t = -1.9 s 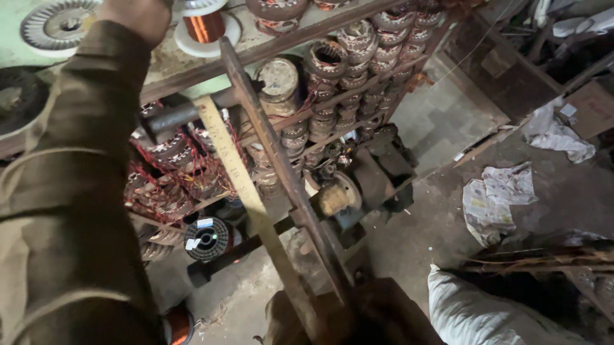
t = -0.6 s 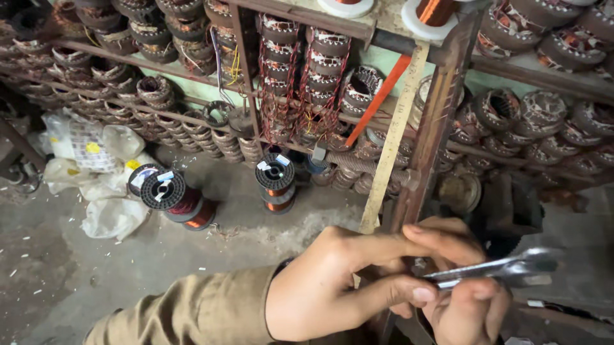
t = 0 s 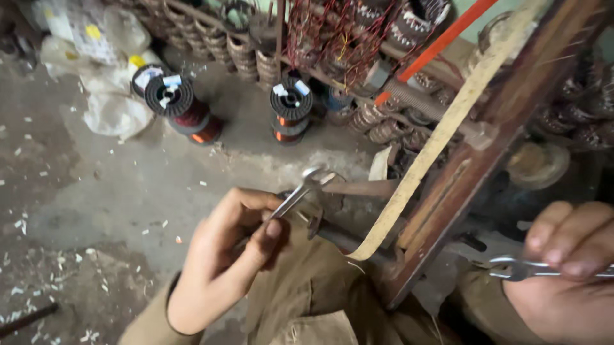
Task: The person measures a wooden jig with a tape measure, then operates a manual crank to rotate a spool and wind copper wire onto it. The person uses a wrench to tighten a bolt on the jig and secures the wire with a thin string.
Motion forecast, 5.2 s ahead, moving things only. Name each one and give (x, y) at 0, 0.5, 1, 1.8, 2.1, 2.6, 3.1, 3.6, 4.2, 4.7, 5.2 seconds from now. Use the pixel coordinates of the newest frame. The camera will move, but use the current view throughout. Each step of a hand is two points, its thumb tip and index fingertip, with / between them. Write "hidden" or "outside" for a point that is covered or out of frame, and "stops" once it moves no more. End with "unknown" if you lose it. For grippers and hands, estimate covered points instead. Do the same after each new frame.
small steel wrench: (293, 199) (301, 245) (304, 245) (301, 231) (290, 224) (279, 212) (283, 209) (274, 210) (270, 206) (273, 214) (276, 226)
large steel wrench: (547, 269) (535, 262) (536, 265) hidden hidden hidden hidden hidden hidden hidden hidden
left hand: (274, 227)/(281, 213) (294, 265)/(301, 234) (299, 267)/(305, 229) (296, 247)/(299, 213) (286, 241)/(288, 207) (278, 230)/(278, 195) (283, 224)/(283, 191) (275, 224)/(277, 190) (271, 227)/(276, 193) (270, 236)/(272, 201) (301, 261)/(277, 258)
right hand: outside/(577, 280) outside/(562, 272) outside/(563, 271) (459, 260)/(447, 253) (413, 260)/(395, 251) (391, 275)/(374, 267) (401, 243)/(394, 238) (403, 241)/(396, 220) (393, 246)/(398, 248) (362, 261)/(366, 235) (369, 254)/(371, 243)

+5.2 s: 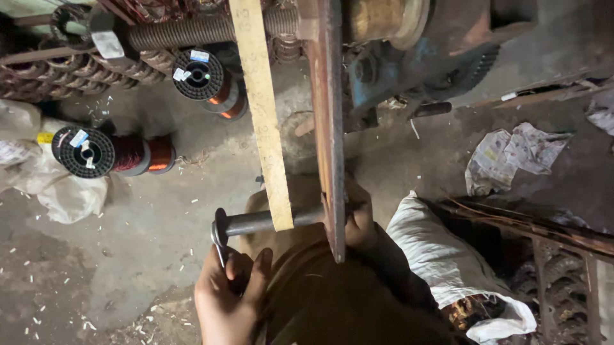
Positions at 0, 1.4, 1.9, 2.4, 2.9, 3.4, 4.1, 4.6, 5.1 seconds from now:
small steel wrench: (219, 246) (237, 243) (229, 216) (159, 205) (237, 138) hidden hidden hidden hidden
large steel wrench: hidden hidden (369, 172) (454, 172) (201, 181) hidden hidden hidden hidden
yellow and orange tape measure: (264, 115) (264, 115) (264, 115) (264, 115) (264, 115) outside (317, 54) (292, 71) (33, 195)
left hand: (265, 258)/(240, 273) (267, 229)/(261, 236) (233, 222)/(226, 218) (159, 220)/(146, 203) (252, 200)/(247, 172) outside outside unknown
right hand: (331, 198)/(326, 188) (331, 198)/(326, 194) (361, 178)/(365, 174) (409, 180)/(412, 179) (245, 254)/(253, 184) (237, 76)/(320, 6) (264, 94)/(285, 88) (240, 153)/(236, 132) (91, 304)/(19, 305)

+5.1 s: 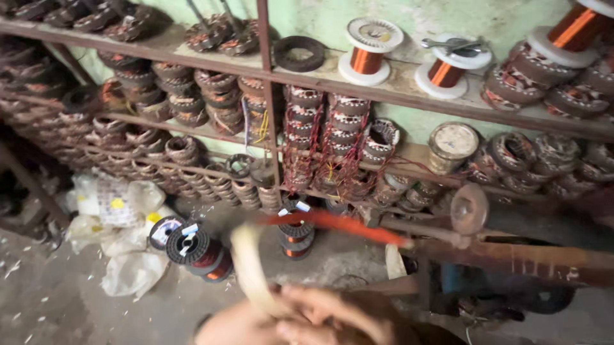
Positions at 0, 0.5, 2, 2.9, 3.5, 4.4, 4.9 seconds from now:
yellow and orange tape measure: (254, 254) hidden hidden (389, 241) stops
thin copper wire: hidden hidden hidden (424, 339) outside outside outside
right hand: (302, 341)/(293, 317) (391, 326)/(397, 313) (467, 302)/(472, 308) (440, 336)/(426, 343) outside outside outside

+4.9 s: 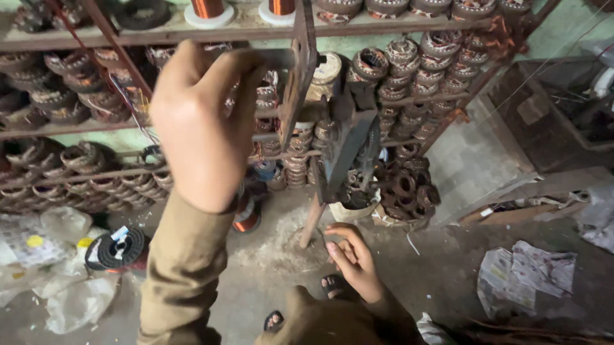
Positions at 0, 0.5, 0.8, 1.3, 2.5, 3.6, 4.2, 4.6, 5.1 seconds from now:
thin copper wire: (323, 237) (326, 240) (326, 240) (331, 238) (317, 193) (285, 181) (277, 139) (282, 137) (294, 127)
left hand: (256, 76)/(251, 64) (235, 74)/(221, 65) (241, 64)/(230, 50) (242, 53)/(230, 41) (299, 201)/(294, 187) (227, 210)/(222, 199) (150, 134)/(133, 129) (139, 160)/(149, 135) (154, 144)/(168, 118)
right hand: (330, 246)/(328, 235) (331, 246)/(329, 234) (333, 247)/(331, 235) (335, 244)/(333, 232) (332, 173)/(322, 185) (402, 133)/(387, 146) (457, 135)/(441, 145) stops

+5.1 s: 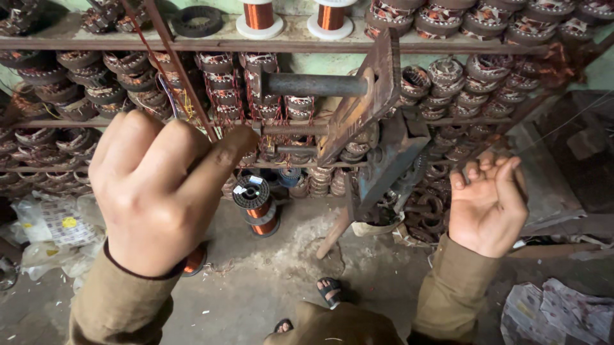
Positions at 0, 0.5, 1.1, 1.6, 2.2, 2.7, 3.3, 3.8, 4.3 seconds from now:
thin copper wire: (355, 144) (359, 145) (357, 131) (359, 108) (387, 74) (373, 111) (394, 59) (391, 58) (388, 77)
left hand: (230, 155)/(250, 131) (236, 150)/(249, 133) (229, 122)/(236, 110) (225, 81)/(243, 53) (336, 92)/(341, 68) (345, 82)/(344, 66) (346, 87)/(348, 70) (344, 89)/(343, 71) (348, 84)/(342, 69)
right hand: (516, 162)/(500, 168) (515, 163)/(502, 163) (516, 166)/(503, 165) (513, 163)/(500, 165) (405, 63)/(408, 65) (390, 111)/(391, 120) (401, 72)/(398, 78) (395, 75)/(395, 77) (388, 82)/(385, 86)

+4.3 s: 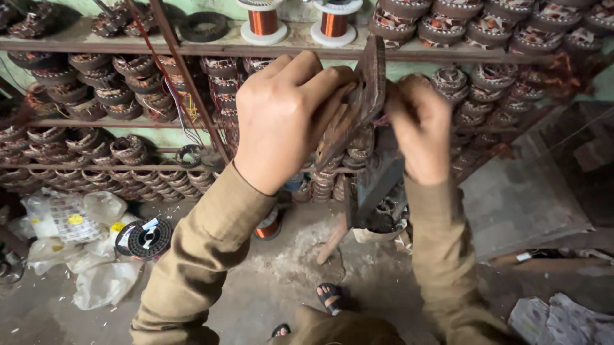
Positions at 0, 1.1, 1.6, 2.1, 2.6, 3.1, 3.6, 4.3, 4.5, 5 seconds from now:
wooden winding jig with metal pegs: (355, 107) (335, 129) (335, 129) (329, 178) (347, 178) (354, 172) (346, 180) (343, 169) (346, 140) (341, 144)
metal crank handle: hidden hidden (416, 235) (420, 224) (438, 225) (445, 213) (462, 186) (453, 139) (443, 126) (428, 170)
thin copper wire: (386, 91) (322, 172) (321, 265) (328, 286) (330, 302) (335, 303) (330, 304) stops
left hand: (346, 96)/(340, 83) (322, 179)/(322, 176) (317, 272)/(318, 270) (324, 291)/(325, 286) (328, 308)/(329, 302) (333, 310)/(335, 304) (328, 311)/(331, 304) stops
right hand: (387, 96)/(384, 98) (390, 131)/(400, 87) (407, 252)/(407, 230) (409, 233)/(424, 230) (430, 236)/(441, 225) (448, 219)/(451, 205) (460, 186)/(472, 176) (454, 144)/(453, 128) (444, 129)/(438, 118) (404, 162)/(407, 152)

